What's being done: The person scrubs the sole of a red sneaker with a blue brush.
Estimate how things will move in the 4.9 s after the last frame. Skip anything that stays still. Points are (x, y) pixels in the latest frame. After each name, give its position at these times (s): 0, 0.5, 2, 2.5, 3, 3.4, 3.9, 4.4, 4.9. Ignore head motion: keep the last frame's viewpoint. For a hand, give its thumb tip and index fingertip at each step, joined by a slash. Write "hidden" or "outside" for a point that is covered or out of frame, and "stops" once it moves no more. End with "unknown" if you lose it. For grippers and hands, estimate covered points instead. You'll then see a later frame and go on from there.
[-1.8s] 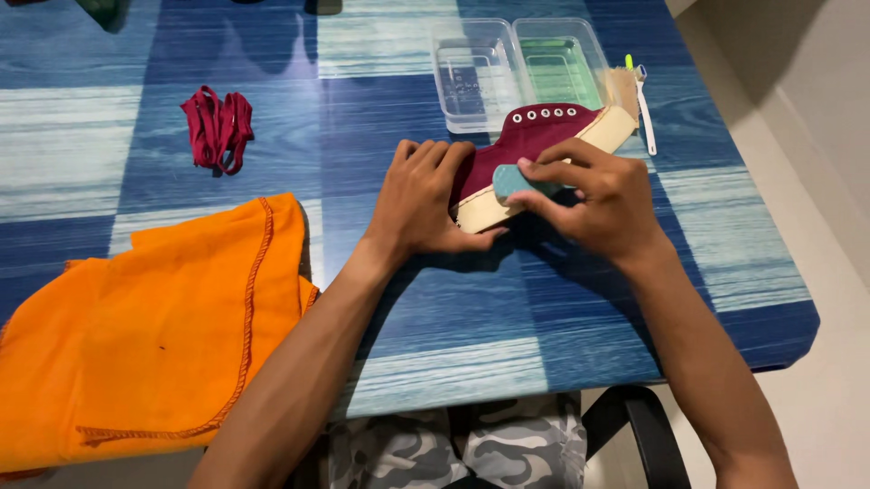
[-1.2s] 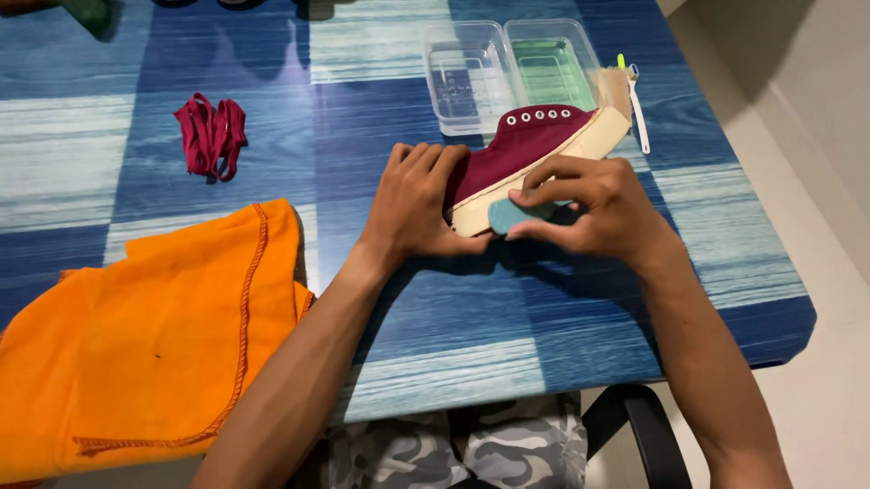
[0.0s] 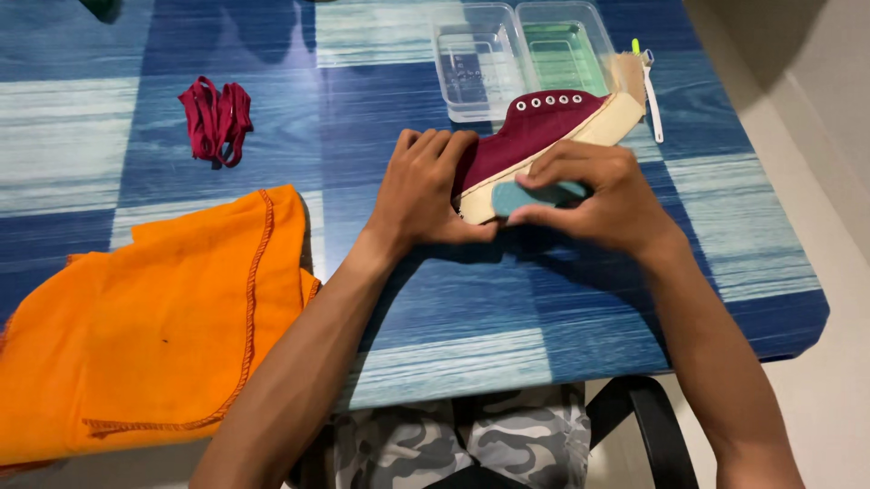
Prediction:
blue scrub brush: (541, 197) (558, 167) (543, 172) (536, 182) (551, 166) (537, 186) (562, 163) (557, 165) (533, 187)
right hand: (504, 217)/(522, 193) (523, 184)/(540, 163) (512, 192)/(526, 173) (508, 195)/(522, 178) (525, 181)/(538, 167) (506, 203)/(520, 186) (532, 183)/(548, 165) (524, 185)/(541, 169) (501, 205)/(515, 186)

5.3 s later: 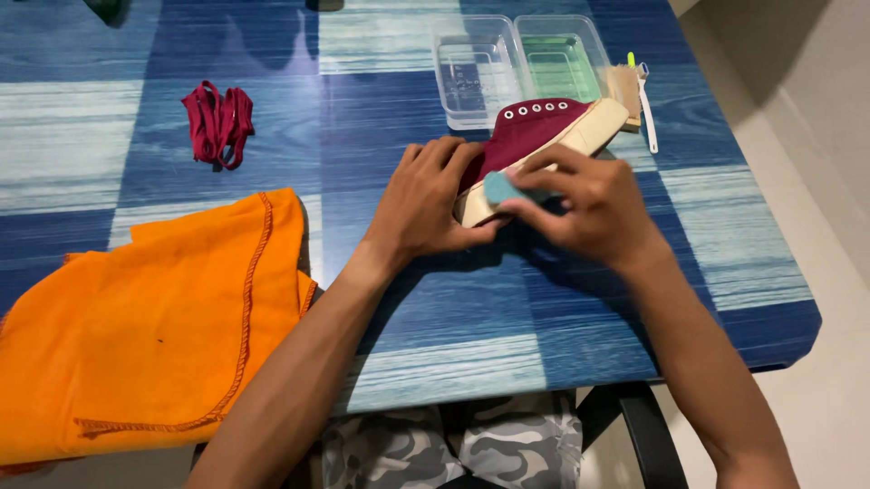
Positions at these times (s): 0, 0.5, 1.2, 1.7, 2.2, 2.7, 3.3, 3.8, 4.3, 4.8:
blue scrub brush: (531, 189) (522, 197) (550, 179) (531, 198) (546, 191) (573, 169) (547, 175) (520, 201) (531, 190) (554, 175)
left hand: (501, 229)/(484, 150) (505, 235)/(484, 154) (504, 227)/(482, 151) (507, 231)/(491, 152) (511, 225)/(490, 152) (506, 224)/(489, 153) (511, 236)/(495, 160) (507, 245)/(496, 164) (508, 241)/(495, 147) (507, 243)/(495, 148)
right hand: (503, 202)/(518, 189) (494, 209)/(507, 194) (519, 194)/(533, 180) (499, 218)/(512, 198) (512, 213)/(526, 190) (542, 187)/(558, 169) (518, 197)/(532, 179) (492, 219)/(505, 201) (505, 210)/(516, 192) (527, 193)/(538, 174)

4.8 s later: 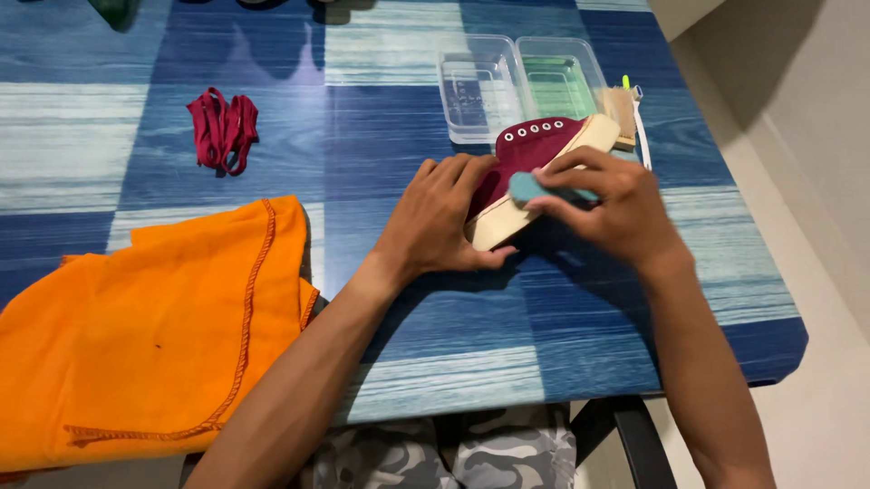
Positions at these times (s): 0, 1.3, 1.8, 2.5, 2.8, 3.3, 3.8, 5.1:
blue scrub brush: (556, 190) (561, 187) (572, 175) (559, 186) (547, 195) (541, 203) (536, 210) (567, 182)
right hand: (530, 206)/(540, 188) (534, 200)/(550, 189) (545, 185)/(561, 173) (531, 203)/(546, 189) (515, 212)/(528, 196) (512, 221)/(522, 206) (511, 228)/(521, 213) (538, 192)/(556, 187)

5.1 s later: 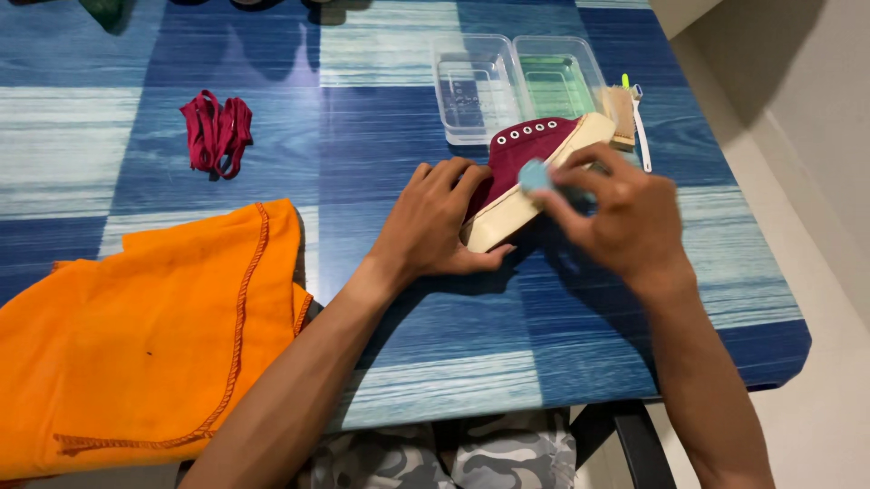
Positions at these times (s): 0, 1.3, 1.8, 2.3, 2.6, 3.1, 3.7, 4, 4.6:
blue scrub brush: (564, 183) (532, 218) (535, 211) (535, 206) (558, 187) (545, 202) (539, 204) (547, 200) (531, 210)
right hand: (534, 194)/(553, 188) (507, 238)/(515, 221) (506, 228)/(517, 213) (507, 222)/(518, 207) (528, 196)/(543, 189) (512, 217)/(524, 203) (514, 216)/(527, 206) (523, 217)/(534, 206) (505, 225)/(515, 212)

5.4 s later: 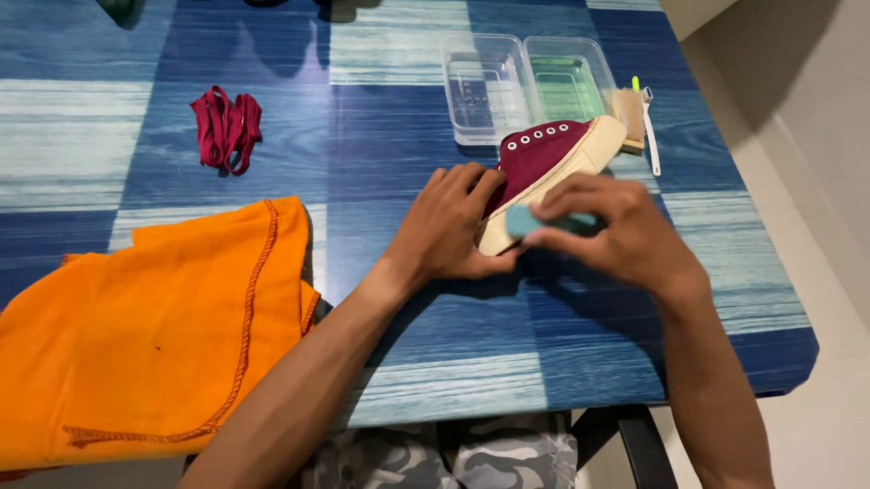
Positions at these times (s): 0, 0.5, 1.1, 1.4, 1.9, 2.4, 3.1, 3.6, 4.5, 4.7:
blue scrub brush: (555, 220) (550, 226) (569, 206) (557, 221) (559, 222) (561, 225) (592, 199) (596, 192) (581, 194) (571, 200)
right hand: (525, 243)/(536, 229) (524, 246)/(536, 229) (544, 231)/(548, 204) (538, 248)/(536, 217) (542, 248)/(538, 217) (537, 251)/(544, 231) (570, 222)/(581, 201) (577, 216)/(577, 182) (555, 217)/(566, 193) (542, 226)/(551, 202)

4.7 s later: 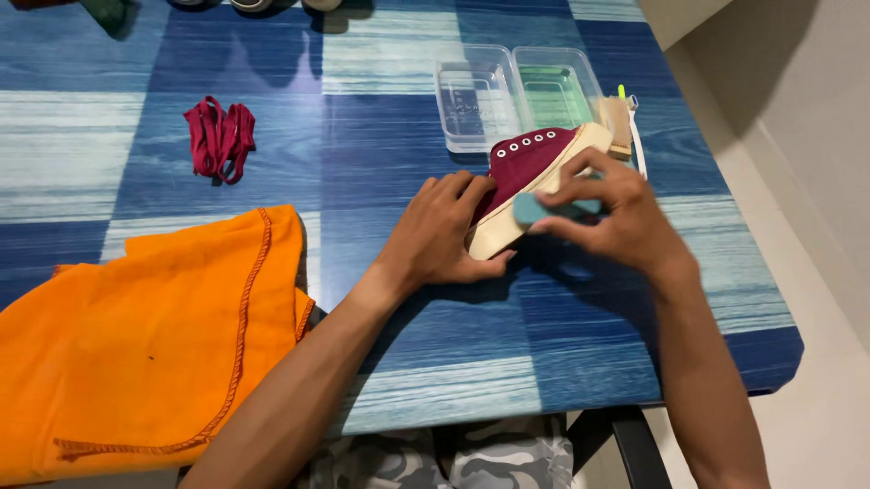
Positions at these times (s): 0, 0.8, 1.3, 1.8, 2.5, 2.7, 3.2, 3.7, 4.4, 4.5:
red sneaker with cream sole: (526, 181) (525, 180) (526, 182) (528, 180) (526, 180) (526, 180) (528, 186) (518, 198) stops
blue scrub brush: (560, 205) (582, 184) (575, 184) (560, 195) (572, 186) (561, 196) (561, 206) (545, 224) (577, 185) (569, 193)
left hand: (510, 261)/(496, 186) (509, 260)/(494, 188) (509, 260)/(495, 189) (510, 259)/(496, 189) (508, 259)/(495, 187) (509, 260)/(495, 189) (510, 271)/(490, 197) (524, 267)/(486, 201) (522, 258)/(495, 192) (522, 259)/(494, 194)
right hand: (532, 231)/(541, 207) (554, 201)/(571, 181) (547, 202)/(564, 183) (531, 216)/(544, 195) (545, 205)/(559, 185) (533, 215)/(545, 194) (534, 227)/(544, 204) (516, 246)/(525, 221) (548, 199)/(564, 176) (537, 211)/(553, 188)

